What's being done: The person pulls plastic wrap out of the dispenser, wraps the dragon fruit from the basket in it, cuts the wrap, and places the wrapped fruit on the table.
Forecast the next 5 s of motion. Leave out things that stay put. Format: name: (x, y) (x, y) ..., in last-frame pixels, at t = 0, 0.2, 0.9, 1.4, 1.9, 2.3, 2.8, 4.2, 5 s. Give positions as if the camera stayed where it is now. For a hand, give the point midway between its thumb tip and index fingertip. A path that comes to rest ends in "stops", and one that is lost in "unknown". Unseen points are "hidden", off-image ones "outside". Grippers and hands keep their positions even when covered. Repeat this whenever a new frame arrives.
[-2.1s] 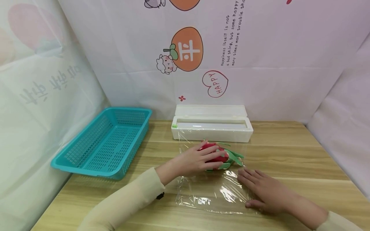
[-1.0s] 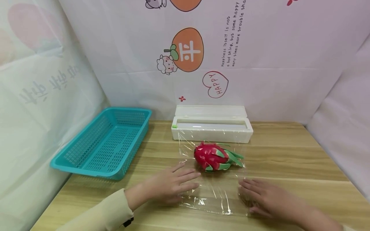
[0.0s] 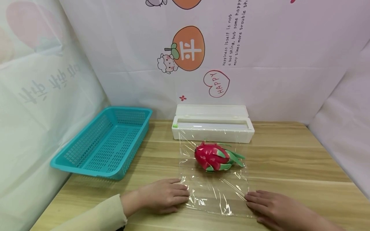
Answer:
clear plastic wrap sheet: (213, 178) (213, 178) (213, 178) (213, 178) (214, 178) (214, 177) (214, 175) (215, 163) (216, 155)
left hand: (187, 205) (187, 205) (186, 203) (186, 200) (185, 202) (185, 200) (185, 192) (184, 164) (185, 154)
right hand: (252, 210) (253, 211) (253, 210) (253, 206) (254, 204) (256, 203) (257, 198) (261, 166) (258, 155)

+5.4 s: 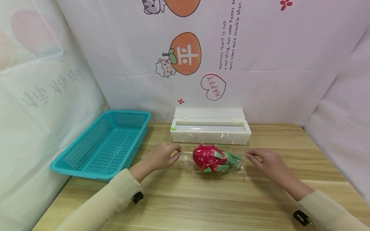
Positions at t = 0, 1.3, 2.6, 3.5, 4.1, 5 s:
left hand: (184, 153) (195, 155) (203, 165) (203, 166) (205, 165) (206, 158)
right hand: (250, 155) (241, 158) (247, 152) (234, 166) (231, 162) (227, 158)

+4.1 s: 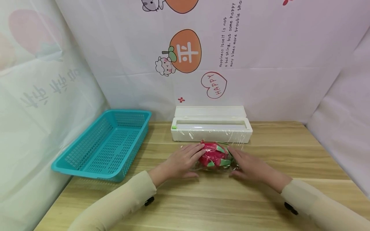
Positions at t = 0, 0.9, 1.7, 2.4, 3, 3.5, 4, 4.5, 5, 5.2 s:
left hand: (206, 164) (207, 157) (208, 151) (208, 149) (208, 151) (208, 153) (208, 152) (207, 151) stops
right hand: (232, 160) (228, 156) stops

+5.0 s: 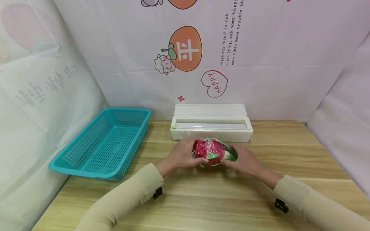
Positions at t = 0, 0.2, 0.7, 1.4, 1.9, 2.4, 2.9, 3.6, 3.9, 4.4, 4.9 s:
red and green dragon fruit: (214, 151) (213, 152) (213, 152) (214, 153) (214, 153) (214, 154) (213, 152) (211, 151) (211, 152) (206, 155) (206, 155)
left hand: (208, 150) (207, 149) (207, 150) (207, 150) (208, 150) (209, 150) (207, 146) (206, 143) (203, 142) (192, 137) (181, 131)
right hand: (227, 155) (227, 155) (227, 156) (228, 157) (228, 156) (228, 154) (228, 152) (226, 148) (225, 146) (222, 139) (214, 135)

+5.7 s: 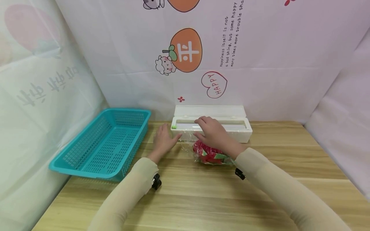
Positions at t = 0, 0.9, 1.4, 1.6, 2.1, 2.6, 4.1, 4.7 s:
right hand: (198, 128) (184, 126) (180, 127) (179, 127) (179, 129) (181, 129) (190, 127) (194, 127)

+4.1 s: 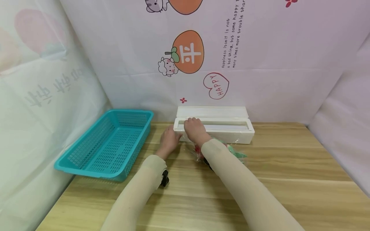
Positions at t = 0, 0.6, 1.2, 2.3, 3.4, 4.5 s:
small green slide cutter: hidden hidden hidden (201, 129) (214, 129) (231, 128)
right hand: (192, 128) (196, 128) (198, 129) (209, 129) (219, 129) (236, 129)

